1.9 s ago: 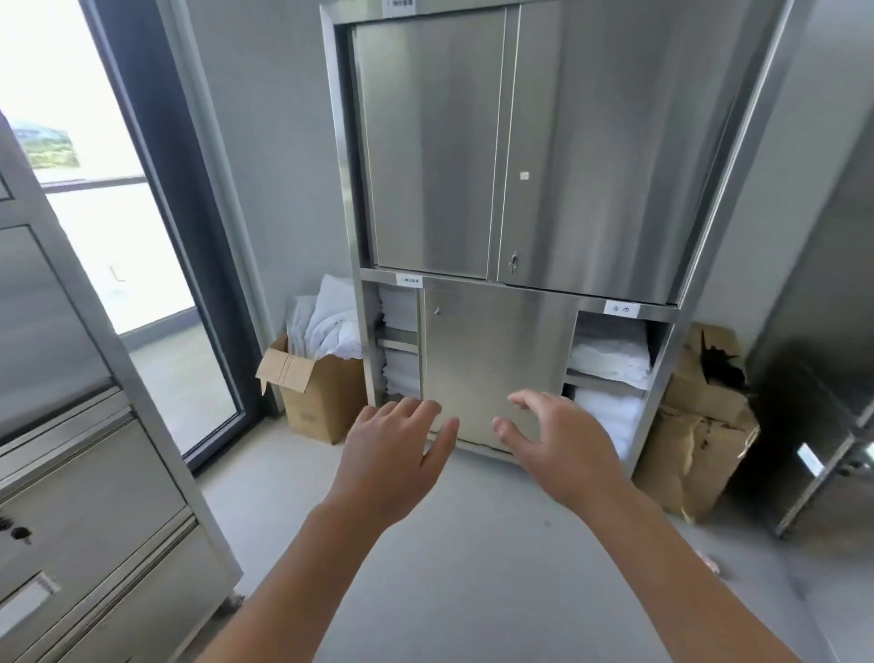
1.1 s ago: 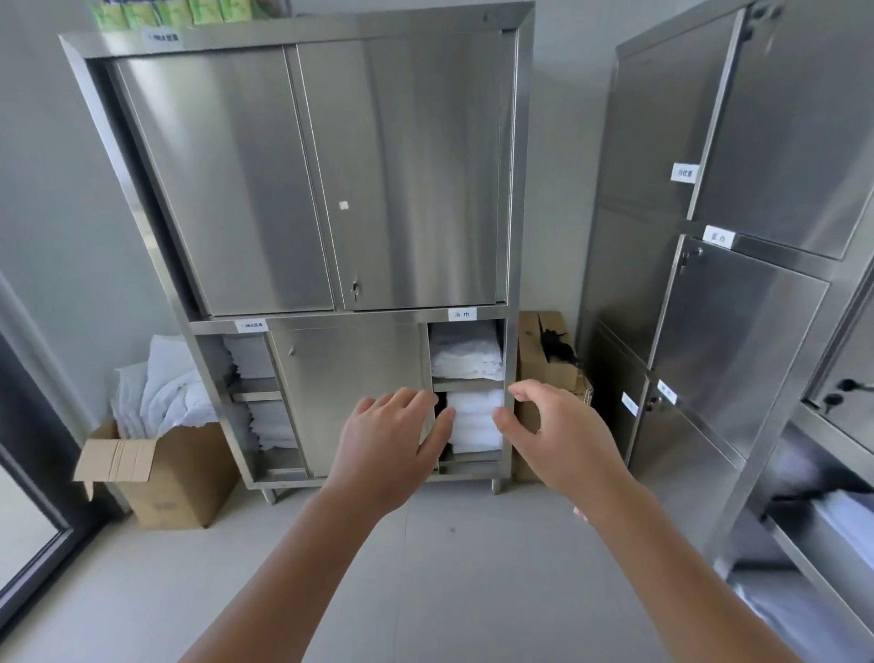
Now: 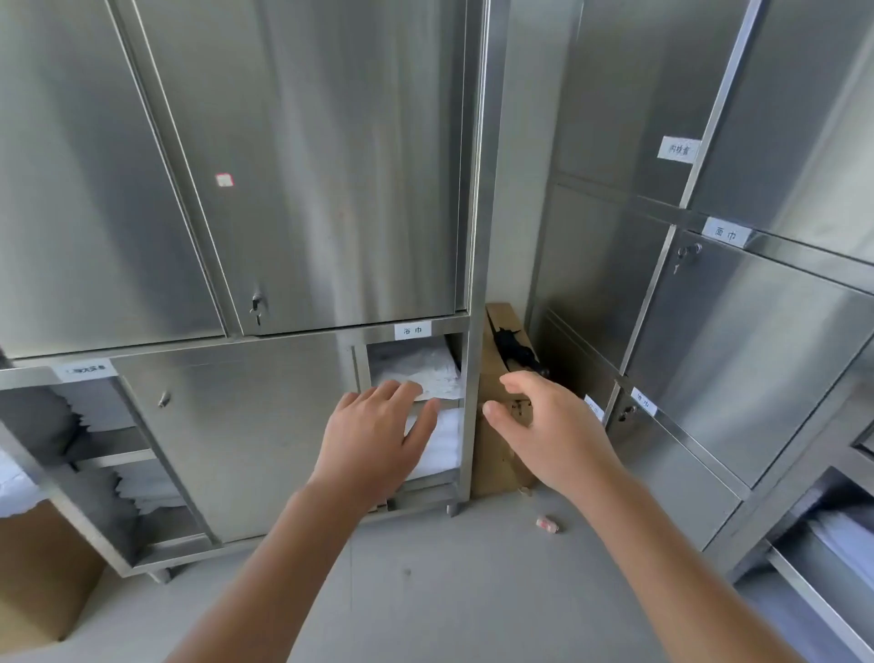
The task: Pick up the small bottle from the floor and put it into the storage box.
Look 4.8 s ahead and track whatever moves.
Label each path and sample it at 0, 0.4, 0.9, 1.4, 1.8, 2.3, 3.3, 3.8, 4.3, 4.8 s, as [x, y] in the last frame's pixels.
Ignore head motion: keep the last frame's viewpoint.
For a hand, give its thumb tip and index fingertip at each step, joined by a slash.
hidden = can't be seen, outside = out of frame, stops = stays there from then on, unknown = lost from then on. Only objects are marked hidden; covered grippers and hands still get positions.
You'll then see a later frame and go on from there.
steel sliding cabinet door with small sticker: [328, 137] [328, 137] [328, 137] [328, 137] [346, 139] [342, 144] [228, 133] [175, 122] [175, 128] [222, 138]
left hand: [430, 405]/[417, 403] [440, 315]/[429, 325] [427, 263]/[416, 276] [410, 250]/[402, 260] [406, 253]/[396, 264] [398, 256]/[388, 268] [338, 259]/[330, 273] [321, 256]/[312, 268] [316, 254]/[306, 266] [352, 255]/[343, 267]
right hand: [490, 400]/[501, 373] [489, 321]/[497, 308] [460, 264]/[466, 259] [446, 244]/[461, 229] [447, 239]/[458, 223] [444, 242]/[458, 224] [359, 244]/[363, 226] [326, 253]/[337, 226] [332, 256]/[343, 224] [373, 254]/[382, 226]

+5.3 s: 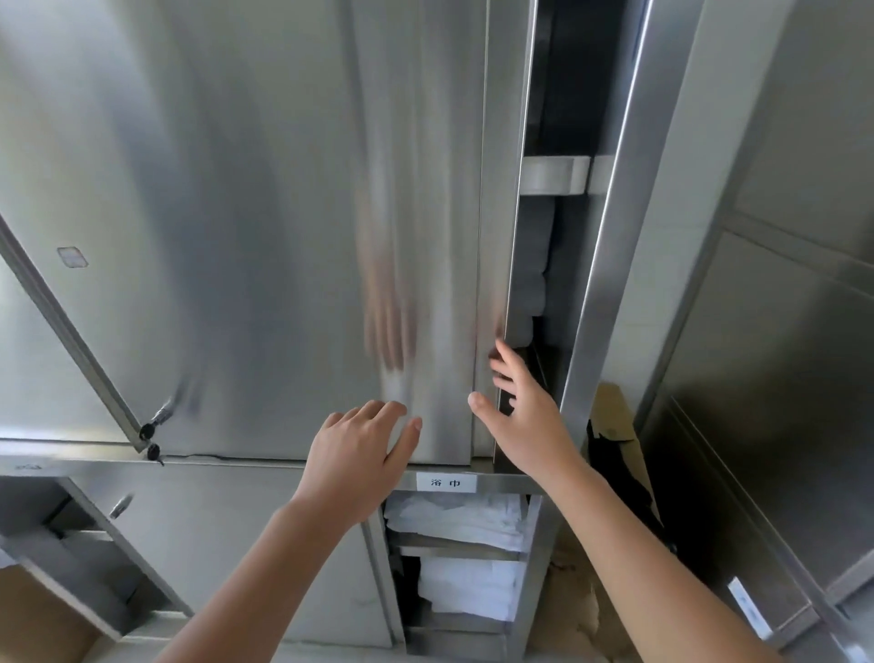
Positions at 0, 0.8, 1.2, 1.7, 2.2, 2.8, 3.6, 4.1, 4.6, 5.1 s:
steel sliding cabinet door with small sticker: [280, 191] [423, 283] stops
left hand: [412, 421]/[405, 419] [507, 441]/[493, 443] [626, 510]/[608, 504] [786, 512]/[746, 505] [735, 510]/[709, 510] [718, 600]/[695, 605] outside outside outside outside
right hand: [470, 392]/[499, 338] [573, 434]/[605, 385] [740, 549]/[773, 511] outside [802, 526]/[819, 504] [768, 648]/[780, 631] outside outside outside outside

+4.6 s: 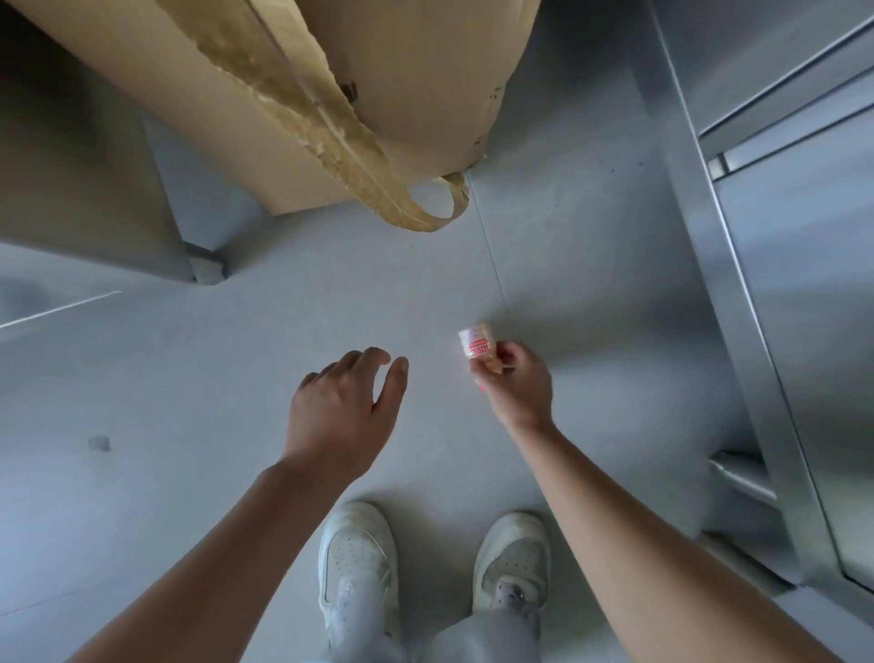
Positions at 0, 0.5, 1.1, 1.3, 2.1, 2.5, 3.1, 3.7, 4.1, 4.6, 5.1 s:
left hand: [398, 367]/[389, 373] [380, 414]/[370, 416] unknown
right hand: [473, 364]/[485, 366] [473, 392]/[487, 364] unknown

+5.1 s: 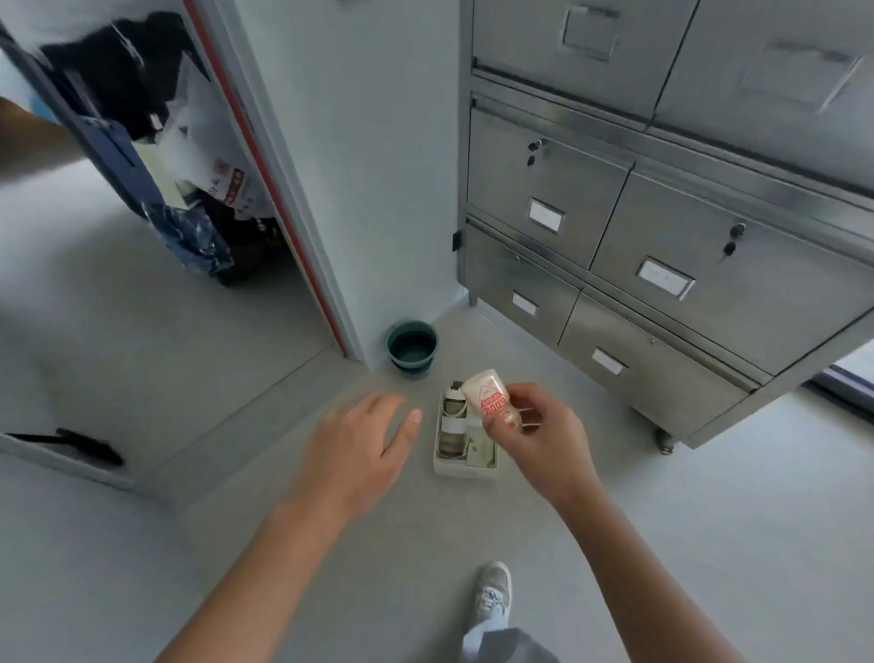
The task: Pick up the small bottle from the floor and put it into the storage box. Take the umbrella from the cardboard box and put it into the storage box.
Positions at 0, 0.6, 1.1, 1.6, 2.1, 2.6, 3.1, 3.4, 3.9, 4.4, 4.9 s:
small bottle with red label: [492, 401] [485, 336] [477, 405] [477, 419] [480, 417] [471, 421] [471, 421] [471, 421] [471, 421] [471, 421] hidden
left hand: [416, 410]/[403, 405] [437, 317]/[432, 328] [453, 386]/[450, 393] [455, 399]/[452, 407] [449, 397]/[447, 404] [457, 396]/[455, 405] [457, 399]/[453, 407] [456, 386]/[452, 397] [491, 262]/[480, 275] [538, 138]/[531, 153] [561, 112]/[564, 132]
right hand: [486, 418]/[497, 394] [478, 337]/[486, 331] [474, 403]/[480, 403] [472, 415]/[480, 419] [477, 417]/[485, 417] [474, 417]/[485, 417] [470, 411]/[480, 413] [473, 392]/[479, 391] [506, 272]/[512, 272] [566, 156]/[576, 159] [605, 148]/[630, 151]

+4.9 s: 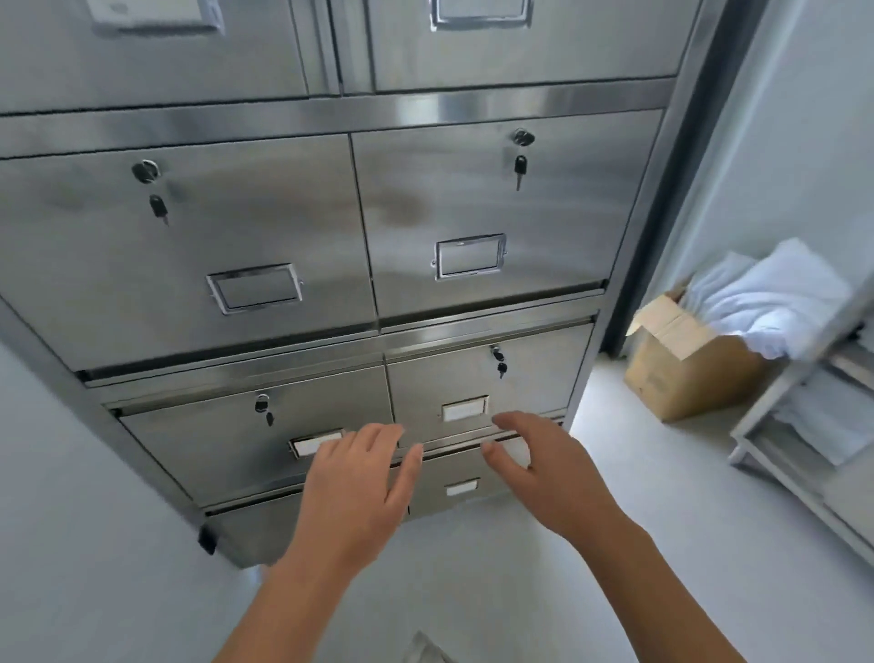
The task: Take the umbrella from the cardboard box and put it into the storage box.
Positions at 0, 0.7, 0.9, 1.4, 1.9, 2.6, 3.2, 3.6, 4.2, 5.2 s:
left hand: [414, 446]/[404, 441] outside unknown
right hand: [486, 440]/[489, 413] outside unknown

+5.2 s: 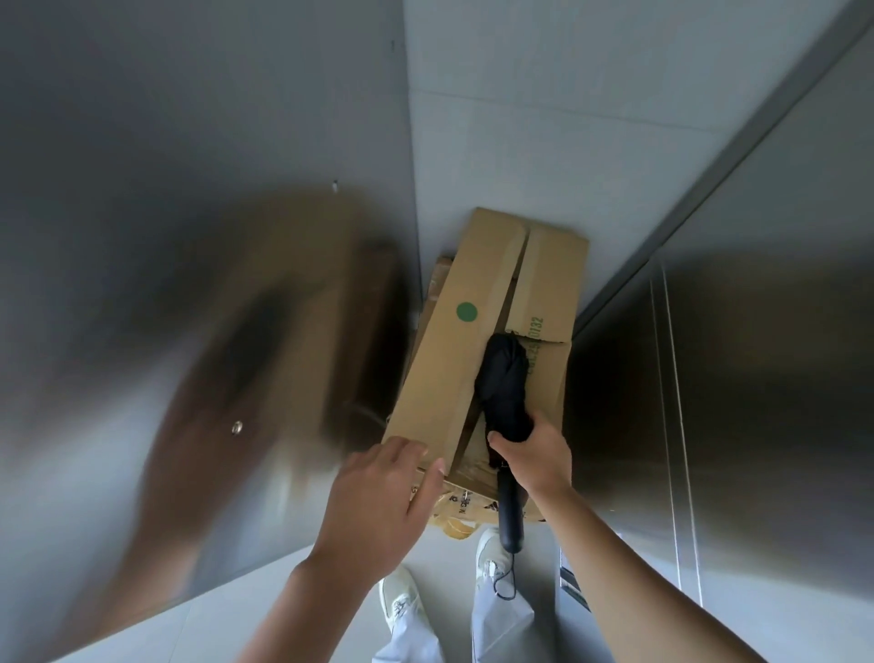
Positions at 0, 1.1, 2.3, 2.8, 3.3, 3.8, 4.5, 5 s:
black folded umbrella: [505, 417] [570, 496] hidden hidden hidden hidden hidden hidden
left hand: [436, 460]/[430, 463] [433, 603]/[433, 546] unknown
right hand: [490, 436]/[508, 425] [547, 596]/[602, 501] unknown

